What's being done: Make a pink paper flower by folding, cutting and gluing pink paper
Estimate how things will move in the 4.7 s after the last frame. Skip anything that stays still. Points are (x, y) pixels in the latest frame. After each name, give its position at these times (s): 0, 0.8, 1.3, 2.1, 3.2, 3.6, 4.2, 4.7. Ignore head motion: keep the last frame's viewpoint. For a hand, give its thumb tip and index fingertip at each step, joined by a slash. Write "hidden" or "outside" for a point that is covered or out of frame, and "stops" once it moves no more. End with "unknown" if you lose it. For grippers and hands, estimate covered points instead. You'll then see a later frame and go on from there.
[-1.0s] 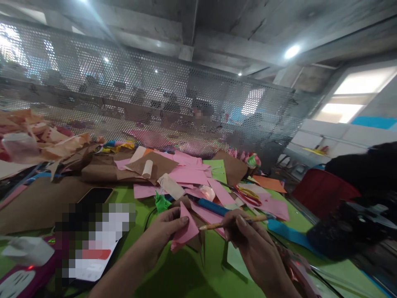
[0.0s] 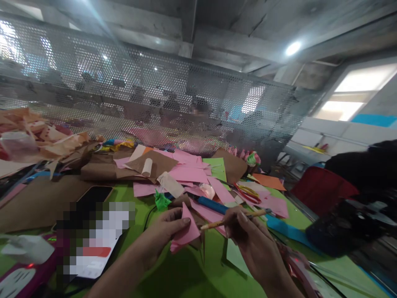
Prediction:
folded pink paper: (186, 229) (186, 229) (192, 234) (192, 235) (186, 233) (186, 231) (187, 229) (194, 234)
wooden pencil: (234, 219) (206, 208) (213, 229) stops
left hand: (193, 218)/(194, 215) (193, 217)/(193, 214) (201, 226)/(199, 221) (198, 228)/(197, 225) (193, 225)/(192, 224) (192, 223)/(191, 221) (193, 217)/(191, 212) (197, 218)/(196, 215)
right hand: (237, 212)/(227, 220) (218, 229)/(199, 215) (203, 233)/(202, 234) (210, 224)/(214, 233) unknown

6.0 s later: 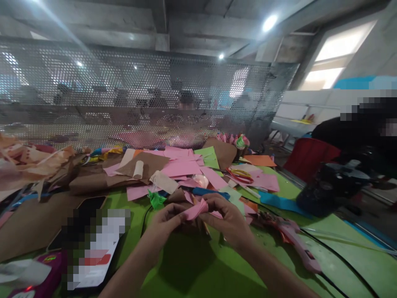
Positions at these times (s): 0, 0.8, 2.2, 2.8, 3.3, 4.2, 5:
folded pink paper: (196, 210) (201, 212) (203, 216) (205, 220) (203, 217) (200, 213) (199, 211)
left hand: (190, 213)/(189, 212) (198, 219)/(202, 221) (193, 222)/(197, 223) (192, 225)/(197, 225) (192, 223)/(195, 225) (191, 220)/(193, 221) (191, 218)/(192, 219)
right hand: (200, 214)/(201, 212) (203, 207)/(205, 209) (204, 207)/(206, 210) (203, 207)/(209, 213) (205, 205)/(205, 208) (203, 206)/(207, 211) (204, 205)/(208, 211)

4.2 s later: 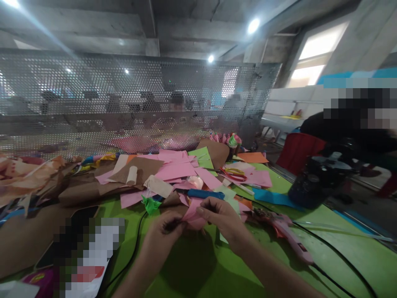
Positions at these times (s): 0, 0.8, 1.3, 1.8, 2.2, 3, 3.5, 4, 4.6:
folded pink paper: (194, 215) (193, 213) (189, 211) (189, 211) (191, 212) (197, 220) stops
left hand: (185, 223)/(188, 223) (185, 221)/(187, 222) (184, 219)/(184, 219) (184, 219)/(186, 219) (186, 219)/(188, 219) (186, 226)/(191, 225) (185, 227)/(190, 228) (184, 228)/(189, 227) (182, 230)/(188, 228)

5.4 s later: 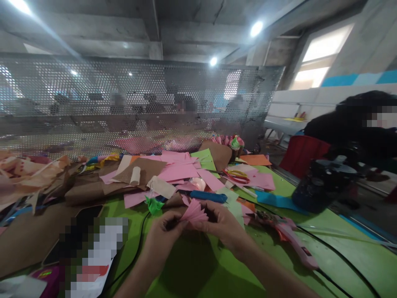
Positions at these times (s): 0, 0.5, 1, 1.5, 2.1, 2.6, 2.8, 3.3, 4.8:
left hand: (189, 221)/(190, 222) (193, 225)/(190, 207) (191, 221)/(191, 223) (190, 222)/(186, 216) (189, 220)/(186, 221) (191, 223)/(190, 211) (189, 221)/(189, 214) (190, 221)/(193, 221) (189, 218)/(189, 218)
right hand: (193, 221)/(191, 209) (195, 216)/(198, 217) (194, 214)/(195, 216) (194, 218)/(195, 219) (197, 213)/(198, 211) (198, 211)/(197, 211) (197, 213)/(198, 211) (200, 211)/(202, 215) (199, 209)/(204, 216)

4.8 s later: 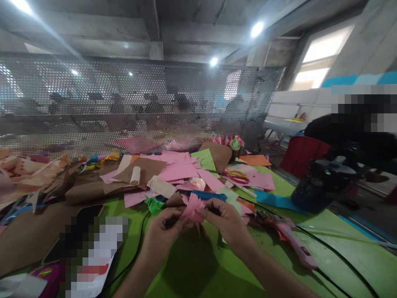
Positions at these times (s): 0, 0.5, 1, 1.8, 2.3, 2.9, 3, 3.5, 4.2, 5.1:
folded pink paper: (193, 211) (199, 219) (199, 218) (194, 212) (191, 212) (181, 202) (193, 219) (201, 233) stops
brown paper cone: (175, 200) (175, 200) (175, 200) (175, 200) (175, 200) (175, 200) (175, 200) (176, 199) (182, 220) (189, 213)
left hand: (189, 218)/(189, 218) (190, 222)/(192, 222) (189, 224)/(192, 222) (187, 219)/(188, 218) (190, 220)/(190, 210) (173, 210)/(174, 210) (181, 222)/(183, 216) (173, 205)/(174, 191) (177, 228)/(181, 214) (201, 229)/(194, 209)
right hand: (199, 209)/(204, 215) (199, 208)/(203, 211) (200, 209)/(203, 212) (200, 207)/(207, 214) (196, 215)/(196, 212) (205, 225)/(205, 226) (208, 219)/(208, 222) (207, 215)/(210, 219) (208, 213)/(209, 217) (203, 221)/(196, 214)

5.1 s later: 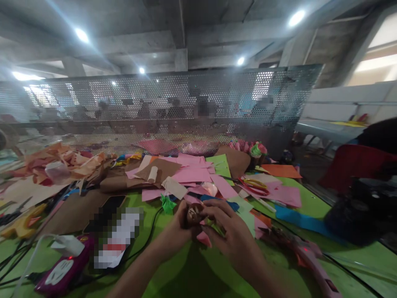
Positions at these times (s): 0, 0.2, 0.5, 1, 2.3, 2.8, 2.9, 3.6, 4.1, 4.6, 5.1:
folded pink paper: (204, 238) (204, 238) (204, 238) (204, 238) (192, 226) (199, 227) (198, 229) (189, 218) (194, 224) (206, 208) (205, 212)
brown paper cone: (194, 215) (194, 218) (191, 223) (179, 214) (177, 215) (175, 216) (174, 215) (168, 211) (178, 221) (184, 218) (194, 225)
left hand: (204, 233)/(199, 212) (201, 234)/(201, 215) (201, 236)/(200, 212) (192, 221)/(187, 204) (188, 229)/(187, 221) (195, 235)/(195, 213) (197, 232)/(194, 213) (189, 215)/(186, 213) (198, 225)/(194, 222) (197, 226)/(190, 210) (205, 232)/(204, 219)
right hand: (207, 225)/(200, 217) (205, 231)/(196, 224) (201, 233)/(191, 222) (210, 212)/(204, 208) (197, 228)/(192, 221) (202, 219)/(202, 217) (199, 222)/(199, 220) (203, 220)/(198, 218) (194, 230)/(193, 223) (205, 215)/(205, 210) (202, 218)/(205, 214)

